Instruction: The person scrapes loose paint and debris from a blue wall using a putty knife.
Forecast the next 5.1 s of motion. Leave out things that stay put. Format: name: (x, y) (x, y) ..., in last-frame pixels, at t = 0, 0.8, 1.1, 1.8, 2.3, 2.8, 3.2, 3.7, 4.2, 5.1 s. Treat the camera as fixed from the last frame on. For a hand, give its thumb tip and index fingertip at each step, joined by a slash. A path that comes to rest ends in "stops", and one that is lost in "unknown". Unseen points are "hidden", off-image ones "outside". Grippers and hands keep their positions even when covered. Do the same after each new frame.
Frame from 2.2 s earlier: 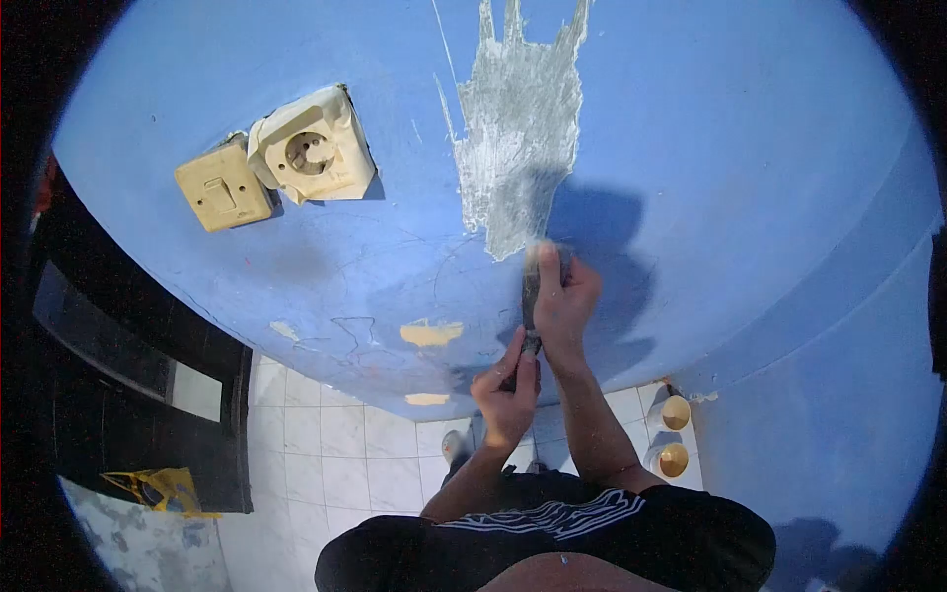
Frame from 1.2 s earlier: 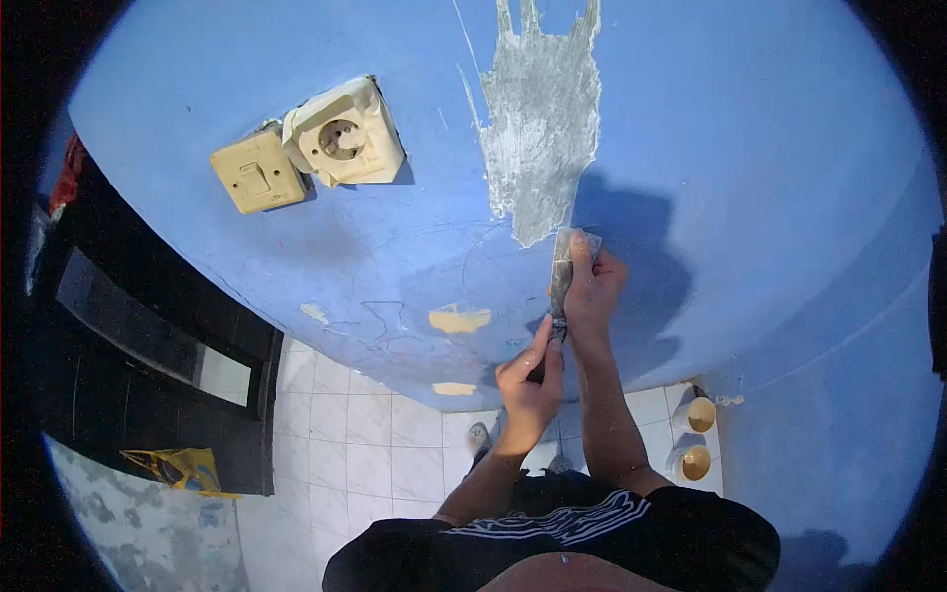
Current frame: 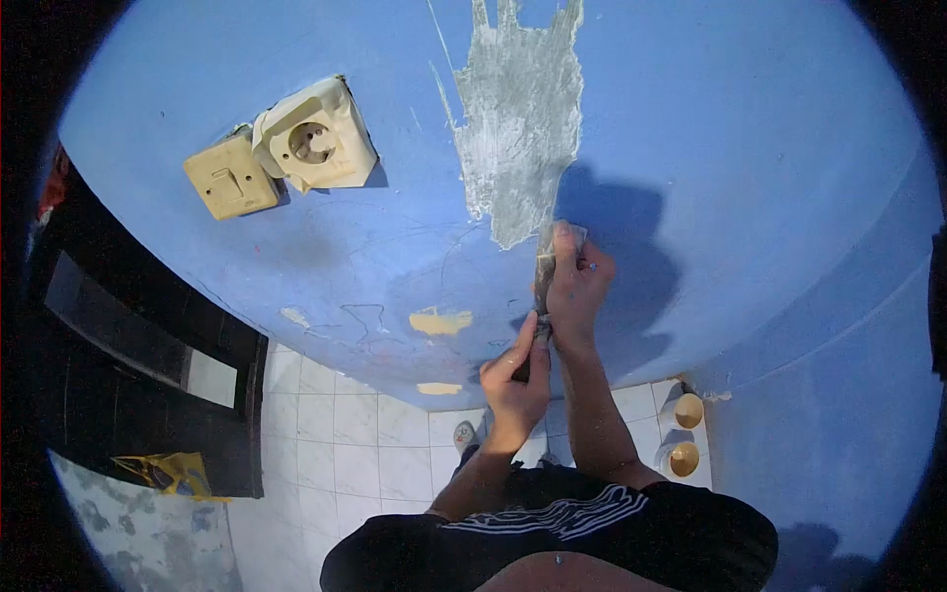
metal putty knife with black handle: (543, 299) (540, 295) (547, 280) (546, 290) (548, 293) (547, 295) (549, 290) (548, 300) (549, 292) (545, 311)
left hand: (534, 346)/(531, 318) (531, 341)/(525, 312) (539, 327)/(533, 296) (542, 341)/(534, 310) (541, 338)/(537, 309) (540, 337)/(534, 308) (543, 333)/(538, 305) (546, 336)/(540, 308) (543, 338)/(538, 308) (542, 350)/(534, 322)
right hand: (563, 230)/(548, 261) (563, 220)/(545, 254) (573, 203)/(552, 235) (568, 218)/(551, 253) (573, 219)/(555, 254) (575, 218)/(562, 237) (575, 217)/(561, 237) (571, 218)/(559, 240) (570, 216)/(559, 240) (559, 236)/(549, 256)

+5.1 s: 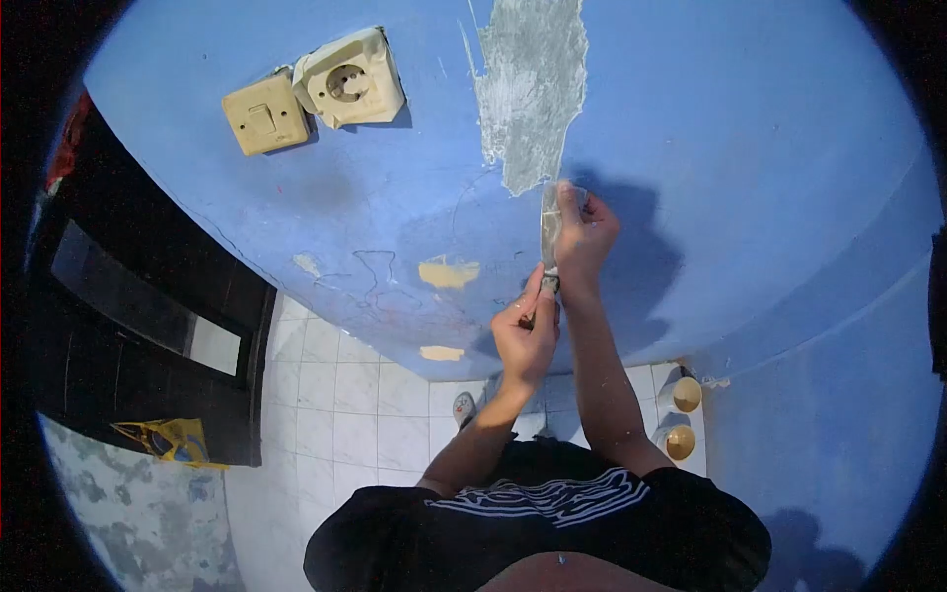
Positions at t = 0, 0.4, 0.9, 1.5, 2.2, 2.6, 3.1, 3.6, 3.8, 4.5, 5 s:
metal putty knife with black handle: (550, 255) (541, 259) (541, 255) (538, 253) (536, 259) (536, 255) (551, 230) (538, 260) (537, 257) (536, 259) (552, 216)
left hand: (547, 293)/(539, 267) (535, 293)/(531, 267) (531, 293)/(527, 268) (531, 287)/(528, 266) (530, 293)/(529, 267) (528, 288)/(526, 267) (546, 264)/(540, 238) (532, 297)/(528, 271) (534, 294)/(530, 270) (534, 292)/(530, 268) (543, 255)/(538, 226)
right hand: (566, 184)/(556, 204) (564, 189)/(555, 209) (563, 192)/(551, 209) (552, 204)/(537, 221) (554, 206)/(539, 225) (554, 205)/(536, 223) (570, 172)/(553, 194) (550, 208)/(538, 230) (552, 204)/(539, 228) (550, 206)/(538, 223) (567, 169)/(550, 191)

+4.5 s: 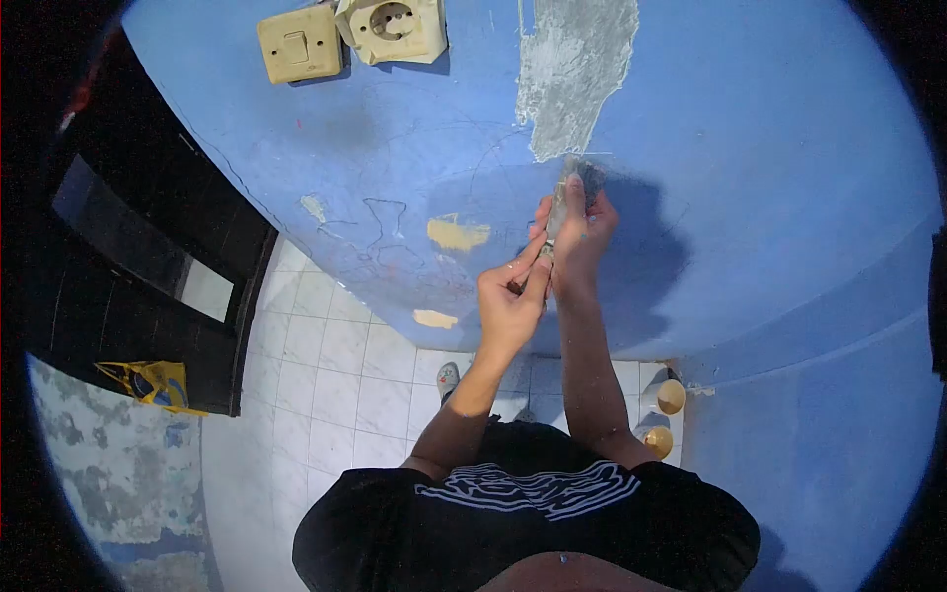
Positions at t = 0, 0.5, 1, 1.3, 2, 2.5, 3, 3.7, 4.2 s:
metal putty knife with black handle: (553, 226) (576, 185) (549, 228) (561, 203) (552, 228) (547, 225) (545, 220) (550, 207) (550, 221)
left hand: (546, 258)/(545, 235) (561, 222)/(560, 194) (538, 264)/(535, 238) (547, 242)/(546, 215) (538, 263)/(535, 238) (534, 263)/(532, 238) (531, 254)/(530, 229) (528, 243)/(532, 217) (536, 256)/(535, 232)
right hand: (575, 176)/(560, 191) (598, 141)/(578, 160) (568, 177)/(553, 197) (583, 154)/(565, 173) (574, 180)/(555, 198) (572, 175)/(552, 194) (571, 172)/(551, 193) (575, 170)/(551, 189) (579, 168)/(558, 192)

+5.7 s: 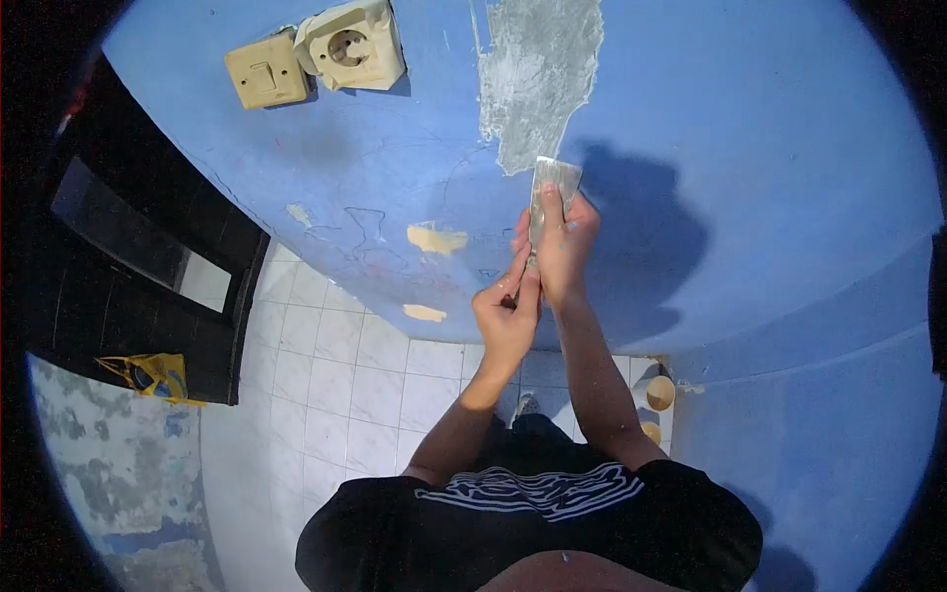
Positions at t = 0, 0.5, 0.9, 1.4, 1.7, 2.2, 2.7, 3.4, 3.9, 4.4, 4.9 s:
metal putty knife with black handle: (537, 235) (532, 248) (530, 243) (539, 221) (533, 243) (532, 236) (518, 244) (540, 238) (488, 248) (553, 238) (561, 235)
left hand: (533, 274)/(528, 248) (527, 280)/(522, 253) (522, 275)/(518, 249) (528, 260)/(525, 234) (526, 273)/(522, 247) (521, 272)/(518, 246) (509, 279)/(507, 254) (524, 272)/(526, 248) (475, 287)/(473, 259) (537, 279)/(533, 245) (552, 273)/(549, 241)
right hand: (549, 184)/(534, 207) (549, 196)/(535, 212) (548, 192)/(533, 210) (558, 174)/(541, 197) (549, 190)/(536, 212) (553, 188)/(533, 210) (538, 193)/(521, 216) (563, 190)/(543, 212) (540, 305)/(528, 294) (541, 415)/(541, 405) (592, 217)/(584, 208)

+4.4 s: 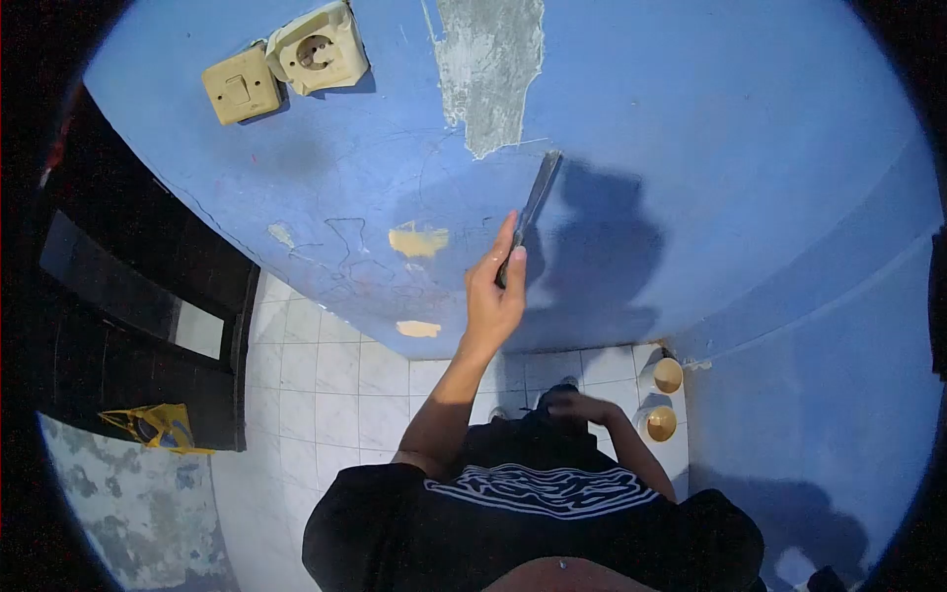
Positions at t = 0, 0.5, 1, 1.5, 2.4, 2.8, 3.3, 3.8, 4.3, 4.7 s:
metal putty knife with black handle: (530, 212) (537, 205) (551, 206) (545, 204) (545, 200) (544, 203) (574, 141) (549, 195) (543, 196) (544, 132)
left hand: (521, 254)/(511, 222) (534, 243)/(526, 213) (563, 252)/(562, 230) (555, 252)/(548, 226) (559, 259)/(548, 248) (555, 259)/(546, 243) (575, 200)/(571, 179) (551, 243)/(554, 232) (531, 238)/(531, 196) (523, 171)/(526, 137)
right hand: (551, 409)/(549, 399) (564, 183)/(556, 179) (550, 170)/(556, 183) (544, 170)/(547, 186) (543, 169)/(538, 184) (545, 168)/(539, 184) (569, 86)/(571, 122) (551, 144)/(552, 173) (565, 151)/(561, 197) (578, 87)/(565, 134)

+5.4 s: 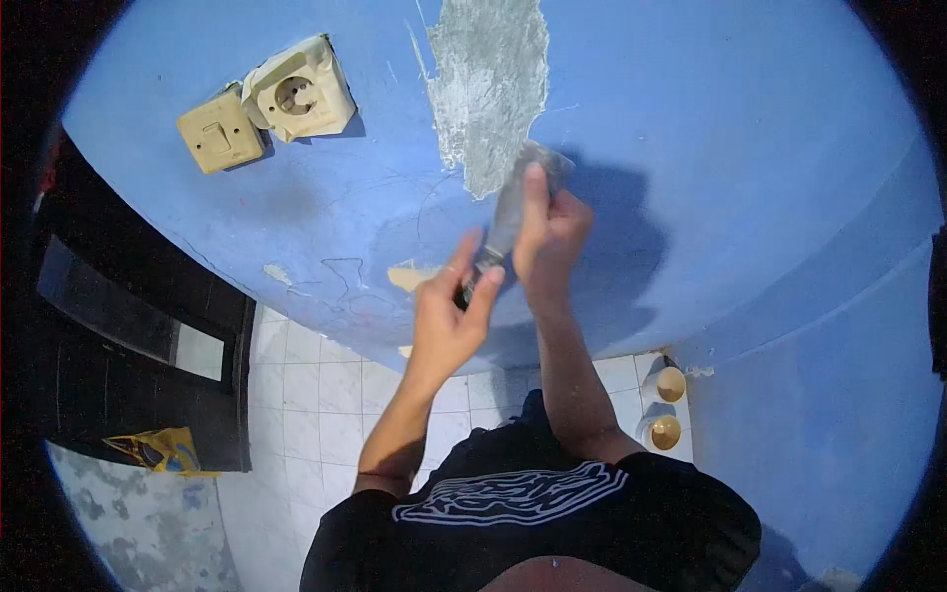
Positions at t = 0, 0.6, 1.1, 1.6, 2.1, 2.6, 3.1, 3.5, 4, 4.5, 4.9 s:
metal putty knife with black handle: (502, 234) (522, 254) (547, 198) (526, 271) (499, 246) (461, 221) (466, 207) (437, 200) (452, 211) (451, 193) (454, 228)
left hand: (491, 272)/(486, 233) (513, 285)/(513, 259) (538, 240)/(529, 207) (524, 321)/(517, 279) (484, 281)/(484, 249) (432, 259)/(434, 234) (445, 247)/(452, 228) (411, 233)/(402, 212) (435, 250)/(428, 237) (421, 235)/(412, 222) (436, 265)/(423, 258)
right hand: (532, 170)/(515, 209) (542, 189)/(523, 214) (581, 140)/(553, 177) (546, 203)/(525, 230) (530, 191)/(507, 214) (553, 366)/(553, 359) (557, 450)/(550, 457) (556, 366)/(553, 343) (420, 213)/(448, 202) (431, 175)/(450, 183) (429, 205)/(456, 205)

